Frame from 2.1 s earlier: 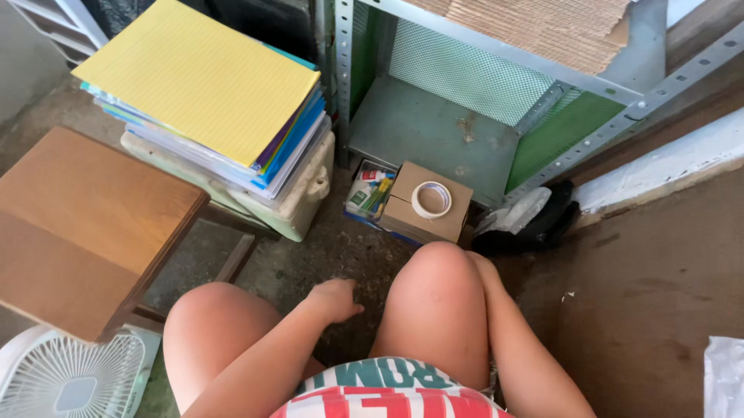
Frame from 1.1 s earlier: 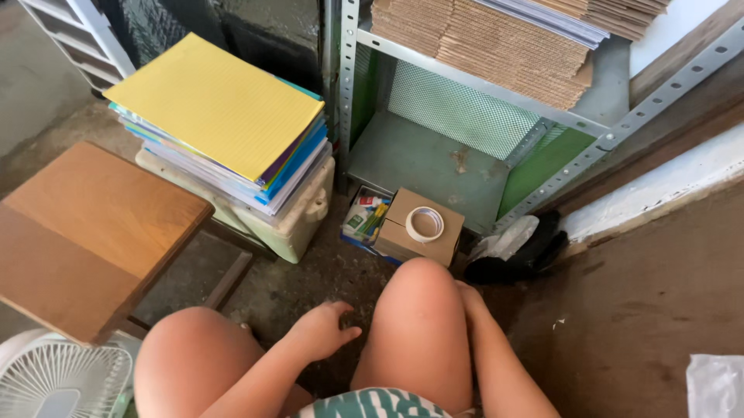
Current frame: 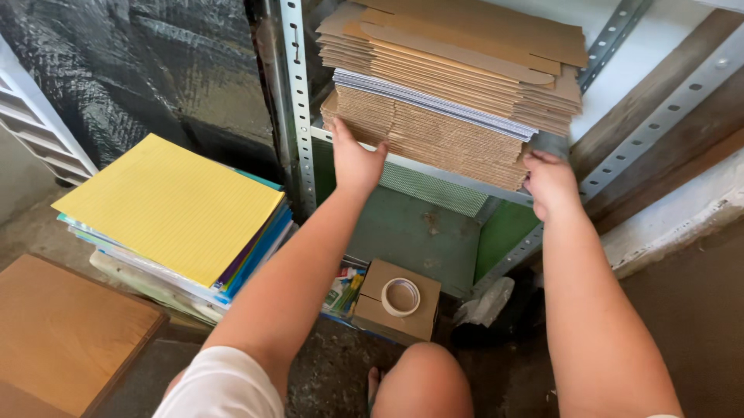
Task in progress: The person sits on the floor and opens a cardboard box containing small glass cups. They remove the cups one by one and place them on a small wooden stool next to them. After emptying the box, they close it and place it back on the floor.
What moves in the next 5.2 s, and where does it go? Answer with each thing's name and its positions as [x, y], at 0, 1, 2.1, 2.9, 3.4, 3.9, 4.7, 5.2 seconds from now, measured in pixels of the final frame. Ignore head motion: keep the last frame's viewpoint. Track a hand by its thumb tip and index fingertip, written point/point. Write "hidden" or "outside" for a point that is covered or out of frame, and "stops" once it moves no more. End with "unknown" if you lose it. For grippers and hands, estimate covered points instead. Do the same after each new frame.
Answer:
stack of flattened cardboard boxes: [448, 93] [440, 87] [429, 78] [420, 76] [412, 123] stops
left hand: [388, 146]/[338, 121] [393, 139]/[343, 124] [379, 123]/[333, 111] [369, 129]/[327, 111] [377, 258]/[366, 245] [368, 318]/[361, 312] [393, 305]/[389, 287] [394, 310]/[388, 289]
right hand: [524, 152]/[530, 148] [535, 150]/[530, 147] [511, 138]/[506, 139] [503, 131]/[500, 131] [479, 247]/[479, 240] [424, 323]/[434, 311] [401, 320]/[412, 295] [400, 322]/[411, 298]

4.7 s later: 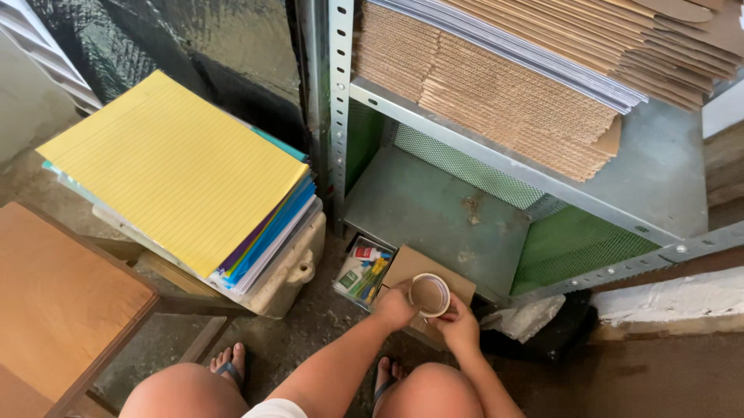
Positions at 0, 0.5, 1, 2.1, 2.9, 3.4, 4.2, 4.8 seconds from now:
roll of tape: [429, 295] [426, 297] [370, 248] [360, 268] [356, 264] stops
small cardboard box with dividers: [425, 290] [425, 290] [425, 290] [425, 290] [430, 288] [431, 285] [433, 285] [440, 282]
left hand: [422, 303]/[420, 280] [423, 309]/[418, 282] [367, 263]/[350, 244] [362, 278]/[341, 259] [405, 284]/[391, 266] [402, 281]/[386, 268] [407, 281]/[392, 266] [412, 276]/[398, 268]
right hand: [428, 319]/[445, 292] [426, 321]/[443, 295] [382, 260]/[382, 244] [362, 261]/[374, 255] [472, 305]/[474, 308] [469, 285]/[464, 304] [473, 292]/[473, 296] [478, 289]/[483, 294]

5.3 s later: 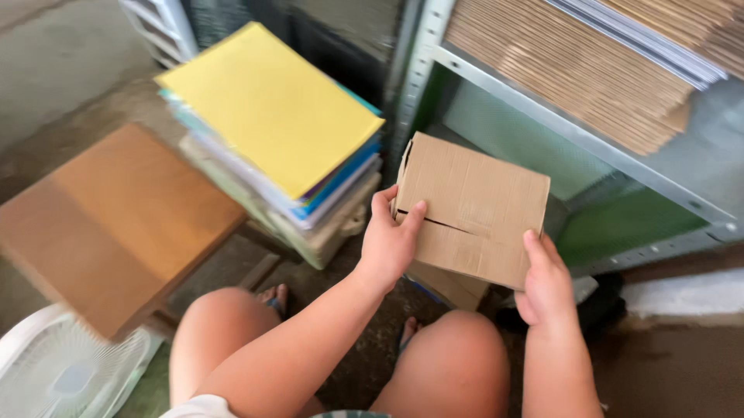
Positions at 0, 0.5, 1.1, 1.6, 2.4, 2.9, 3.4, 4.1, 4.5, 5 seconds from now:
small cardboard box with dividers: [471, 211] [298, 162] [274, 110] [270, 120] [276, 111] [289, 111] [292, 110] [272, 112] [269, 111] [275, 115]
left hand: [426, 203]/[401, 192] [231, 166]/[218, 162] [225, 113]/[208, 110] [211, 120]/[205, 118] [213, 75]/[195, 44] [227, 48]/[224, 32] [214, 53]/[217, 32] [207, 178]/[187, 157] [218, 187]/[193, 165] [221, 192]/[196, 169]
right hand: [530, 231]/[527, 223] [337, 149]/[358, 144] [314, 93]/[329, 95] [310, 104]/[324, 102] [322, 67]/[329, 32] [321, 42]/[327, 16] [315, 43]/[330, 37] [325, 140]/[338, 115] [318, 156]/[337, 118] [341, 123]/[344, 108]

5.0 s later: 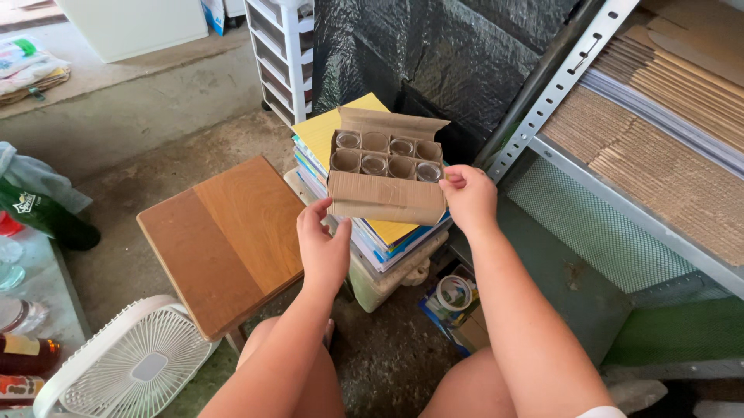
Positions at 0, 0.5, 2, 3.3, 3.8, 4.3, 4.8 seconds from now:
small clear glass cup: hidden hidden hidden [314, 144] [224, 200] [239, 161] [245, 162]
left hand: [347, 222]/[330, 200] [336, 165]/[334, 149] [372, 146]/[373, 142] [330, 160]/[297, 126] [241, 210]/[210, 189] [240, 178]/[221, 158] [249, 180]/[232, 158]
right hand: [442, 184]/[446, 172] [361, 165]/[358, 150] [385, 136]/[382, 123] [339, 127]/[333, 125] [247, 210]/[241, 184] [260, 178]/[258, 148] [263, 180]/[268, 150]

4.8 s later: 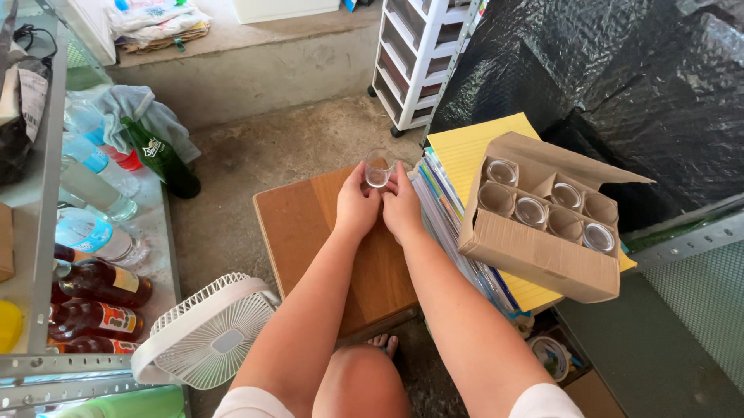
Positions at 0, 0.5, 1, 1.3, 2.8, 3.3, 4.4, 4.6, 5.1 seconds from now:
small clear glass cup: [496, 197] [496, 197] [496, 197] [489, 194] [489, 180] [365, 204] [345, 181] stops
left hand: [374, 193]/[362, 164] [385, 187]/[355, 162] [484, 199]/[474, 184] [480, 205]/[474, 194] [492, 195]/[476, 155] [364, 212]/[348, 184] [337, 181]/[328, 167] stops
right hand: [388, 195]/[400, 162] [404, 205]/[420, 175] [513, 192]/[517, 176] [504, 203]/[505, 189] [524, 163]/[507, 164] [383, 218]/[384, 194] [351, 208]/[362, 176] stops

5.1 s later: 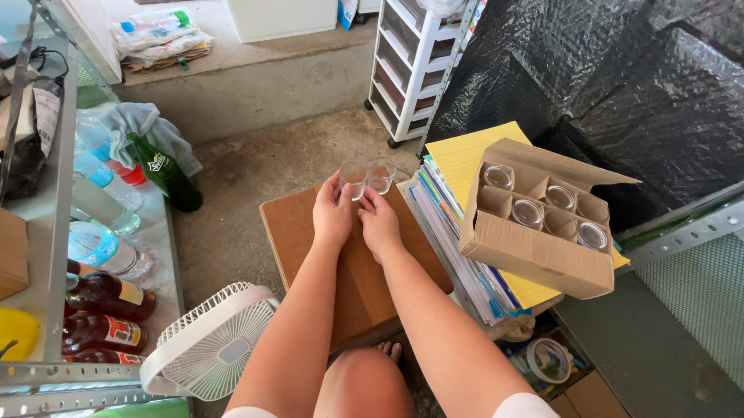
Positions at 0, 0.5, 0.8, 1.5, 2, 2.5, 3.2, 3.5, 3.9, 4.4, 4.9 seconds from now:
small clear glass cup: [592, 208] [592, 208] [592, 208] [586, 205] [589, 206] [598, 206] [617, 191] [591, 187] [416, 209] [317, 224] [327, 200]
left hand: [347, 189]/[338, 175] [341, 189]/[326, 177] [389, 186]/[376, 175] [591, 221]/[582, 208] [588, 218]/[582, 205] [589, 215]/[581, 203] [628, 197]/[611, 175] [606, 200]/[583, 167] [416, 222]/[396, 194] [311, 231]/[296, 215] [322, 201]/[309, 188]
right hand: [361, 213]/[368, 186] [364, 225]/[369, 203] [414, 220]/[411, 210] [606, 214]/[603, 200] [608, 221]/[605, 200] [612, 218]/[605, 207] [642, 184]/[635, 188] [613, 180]/[611, 181] [436, 201]/[433, 202] [331, 228]/[325, 208] [338, 211]/[341, 190]

